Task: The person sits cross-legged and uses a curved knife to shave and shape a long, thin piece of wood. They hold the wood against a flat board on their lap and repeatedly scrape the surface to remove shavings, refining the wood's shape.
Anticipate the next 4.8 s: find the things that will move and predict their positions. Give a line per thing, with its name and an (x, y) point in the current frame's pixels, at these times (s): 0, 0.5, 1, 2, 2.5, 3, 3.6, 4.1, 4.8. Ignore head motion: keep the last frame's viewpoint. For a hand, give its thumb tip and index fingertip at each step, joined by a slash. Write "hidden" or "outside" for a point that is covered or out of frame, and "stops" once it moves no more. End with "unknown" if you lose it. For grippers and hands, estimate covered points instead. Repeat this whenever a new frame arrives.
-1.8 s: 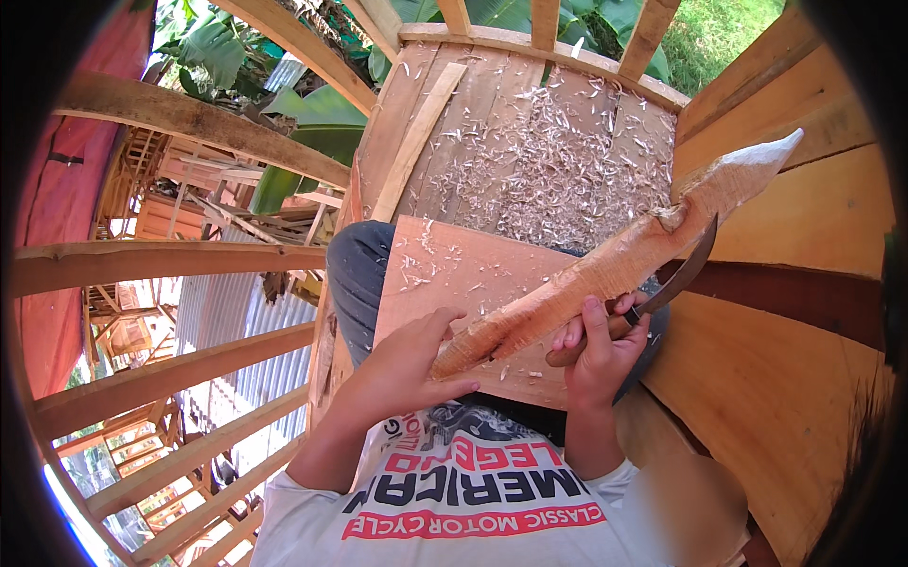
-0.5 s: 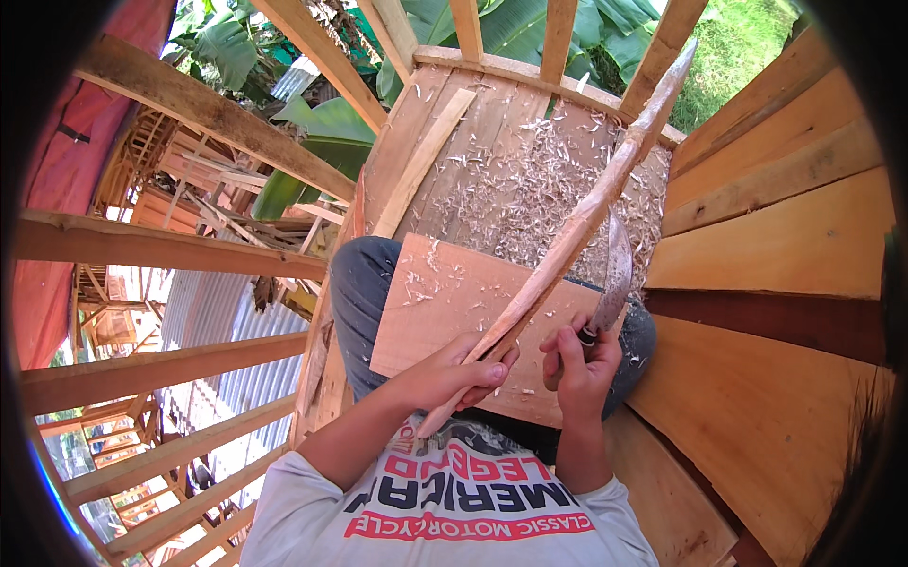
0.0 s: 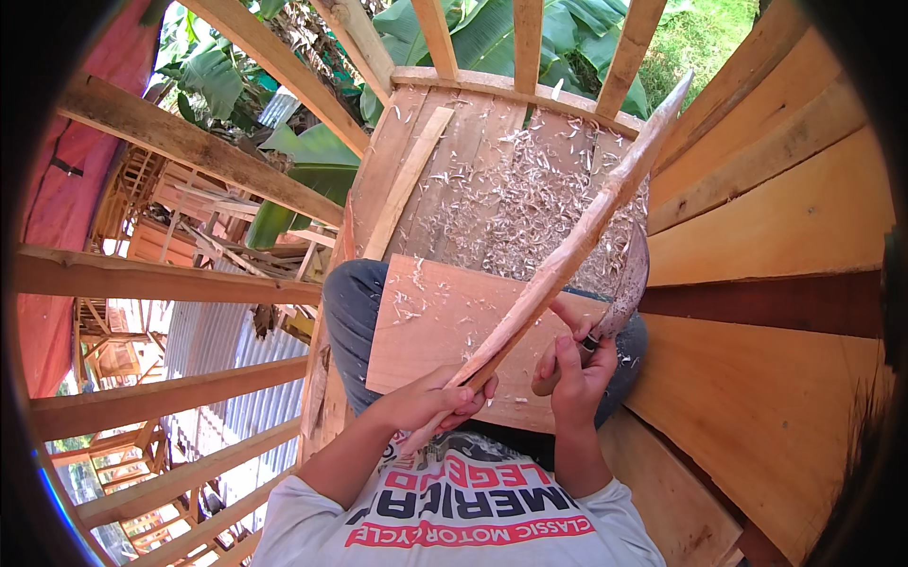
long pointed piece of wood: (553, 276) (546, 315) (505, 292) (518, 296) (537, 303) (541, 314) (524, 305) (536, 299) (531, 323)
curved knife: (623, 305) (597, 315) (565, 303) (502, 362) (508, 378) (544, 347) (503, 365) (561, 324) (623, 305)
left hand: (474, 393)/(489, 397) (467, 415)/(500, 405) (470, 393)/(469, 382) (474, 392)/(480, 363) (476, 398)/(481, 362) (471, 413)/(483, 386) (459, 410)/(470, 385) (450, 427)/(464, 404) (452, 423)/(451, 399)
right hand: (563, 332)/(578, 332) (525, 348)/(553, 354) (537, 340)/(535, 342) (497, 369)/(510, 367) (495, 379)/(516, 380) (523, 350)/(568, 351) (488, 373)/(534, 372) (538, 335)/(575, 347) (604, 313)/(615, 339)

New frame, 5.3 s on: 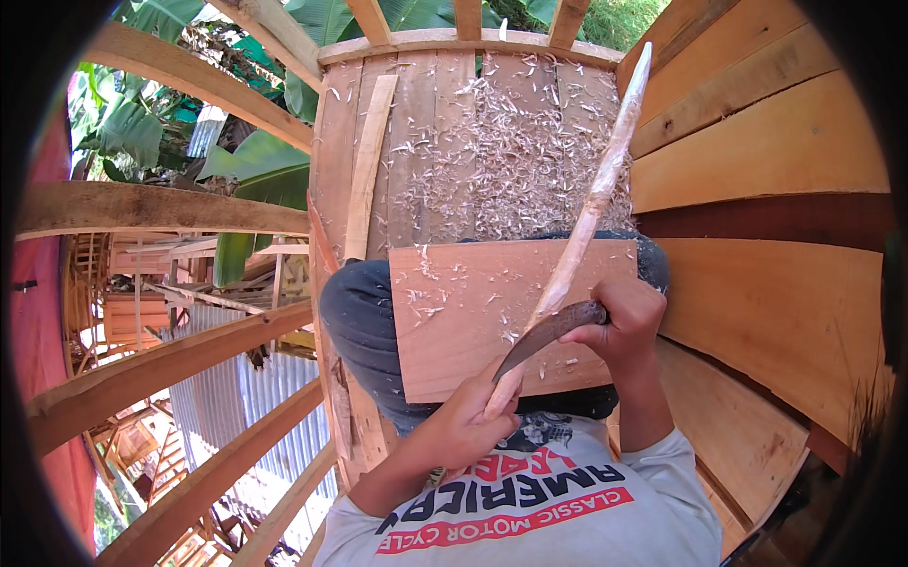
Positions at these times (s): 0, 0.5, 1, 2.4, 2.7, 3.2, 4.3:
long pointed piece of wood: (567, 266) (575, 278) (489, 262) (479, 332) stops
curved knife: (567, 319) (619, 256) (559, 292) (532, 311) (529, 324) (516, 340) (534, 306)
left hand: (512, 421)/(521, 389) (513, 425)/(515, 397) (464, 374)/(432, 335) (460, 432)/(426, 415) stops
right hand: (549, 339)/(606, 312) (604, 269)/(634, 270) (557, 311)/(583, 315) (520, 337)/(564, 335) (524, 340)/(568, 340) (517, 353)/(557, 345) (529, 328)/(574, 323)

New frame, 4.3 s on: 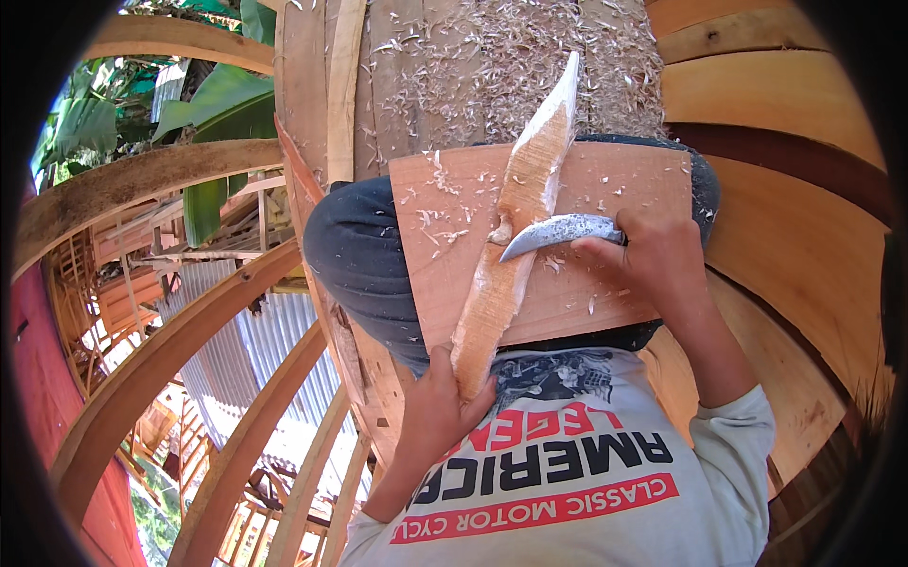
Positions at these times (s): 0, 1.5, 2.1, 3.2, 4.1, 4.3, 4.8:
long pointed piece of wood: (508, 255) (515, 253) (509, 256) (498, 271) stops
curved knife: (579, 227) (562, 257) (546, 288) (545, 299) (565, 246) (563, 255) (553, 257)
left hand: (493, 381)/(451, 361) (495, 379)/(454, 363) (494, 379)/(454, 359) (484, 399)/(460, 369) (485, 395)/(471, 361) stops
right hand: (576, 256)/(624, 248) (564, 272)/(612, 263) (547, 310)/(597, 296) (545, 318)/(596, 303) (559, 274)/(612, 262) (561, 284)/(615, 274) (556, 278)/(606, 261)

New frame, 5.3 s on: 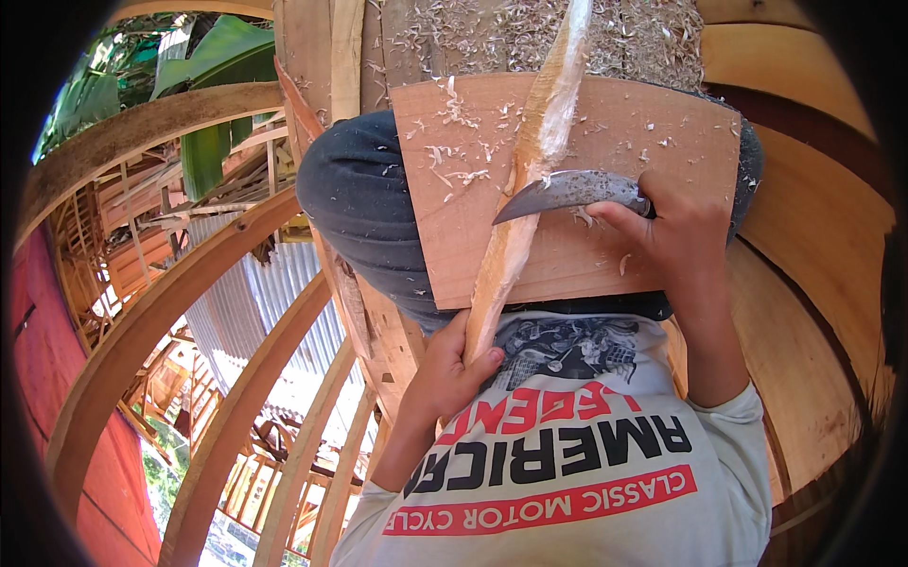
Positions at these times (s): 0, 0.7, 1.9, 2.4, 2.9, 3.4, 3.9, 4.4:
long pointed piece of wood: (519, 215) (528, 212) (528, 210) (524, 214) (518, 199) (524, 207) (543, 212) (539, 208)
curved knife: (586, 187) (571, 249) (572, 250) (587, 185) (558, 237) (580, 176) (577, 264) (607, 207)
left hand: (500, 351)/(490, 316) (503, 351)/(492, 314) (505, 345)/(493, 319) (495, 341)/(485, 342) (487, 343)/(488, 339) (491, 337)/(492, 336) (515, 348)/(490, 299) (516, 344)/(494, 307)
right hand: (588, 211)/(650, 214) (574, 273)/(627, 262) (569, 276)/(626, 260) (581, 222)/(641, 205) (554, 265)/(618, 237) (582, 206)/(643, 198) (574, 288)/(627, 276) (604, 230)/(664, 218)

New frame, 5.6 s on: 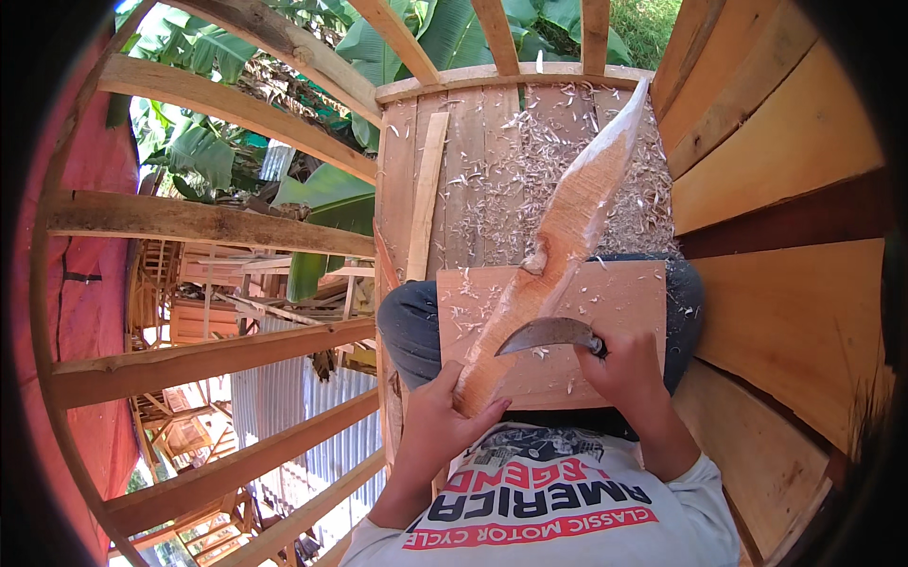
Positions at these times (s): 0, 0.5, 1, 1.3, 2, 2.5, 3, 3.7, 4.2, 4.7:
curved knife: (563, 332) (592, 294) (562, 321) (590, 274) (566, 312) (593, 269) (571, 289) (578, 275) (571, 289) (591, 262)
left hand: (503, 403)/(475, 375) (510, 419)/(484, 388) (513, 401)/(479, 379) (523, 403)/(488, 383) (516, 396)/(484, 377) (520, 403)/(485, 387) (522, 399)/(490, 376) stops
right hand: (579, 344)/(587, 338) (619, 292)/(624, 287) (588, 320)/(593, 318) (610, 280)/(617, 278) (597, 314)/(602, 310) (608, 275)/(613, 273) (595, 297)/(601, 293) (602, 279)/(608, 280) (597, 296)/(602, 292) (613, 267)/(617, 262)

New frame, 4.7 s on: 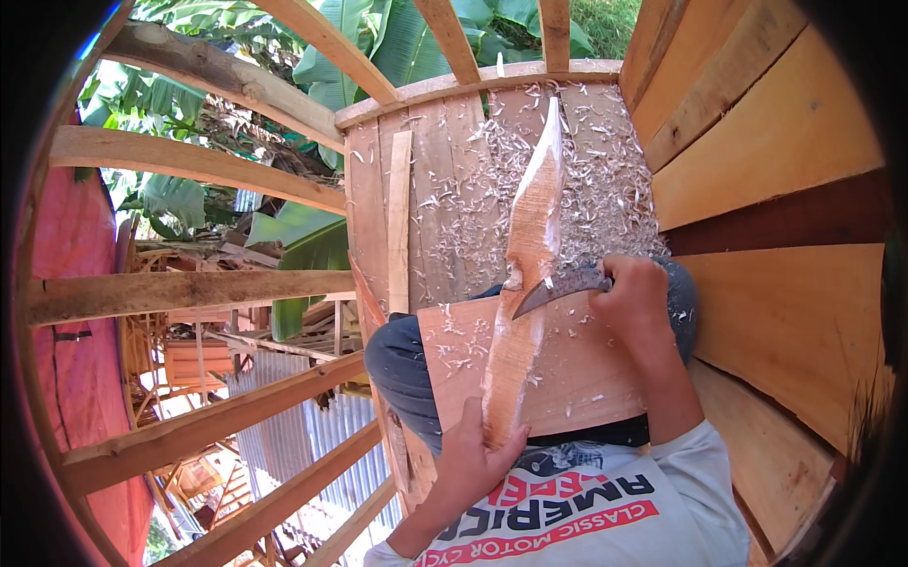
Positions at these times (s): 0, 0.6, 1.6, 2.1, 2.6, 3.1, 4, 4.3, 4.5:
long pointed piece of wood: (521, 312) (521, 278) (590, 308) (569, 318) (553, 319) (537, 325) (537, 309) (540, 318) (544, 332)
curved knife: (576, 281) (576, 321) (635, 303) (629, 293) (592, 357) (599, 313) (594, 286) (600, 306) (607, 332)
left hand: (519, 430)/(490, 413) (524, 411)/(504, 367) (554, 445)/(547, 396) (546, 453)/(519, 414) (524, 457)/(506, 410) (509, 461)/(499, 409) (511, 454)/(505, 403) (512, 455)/(508, 400) (504, 460)/(504, 410)
right hand: (600, 284)/(604, 278) (585, 334)/(592, 327) (635, 305)/(638, 301) (628, 310)/(641, 308) (617, 393)/(616, 379) (623, 366)/(614, 342) (610, 350)/(607, 330) (613, 365)/(601, 351) (625, 388)/(620, 395)

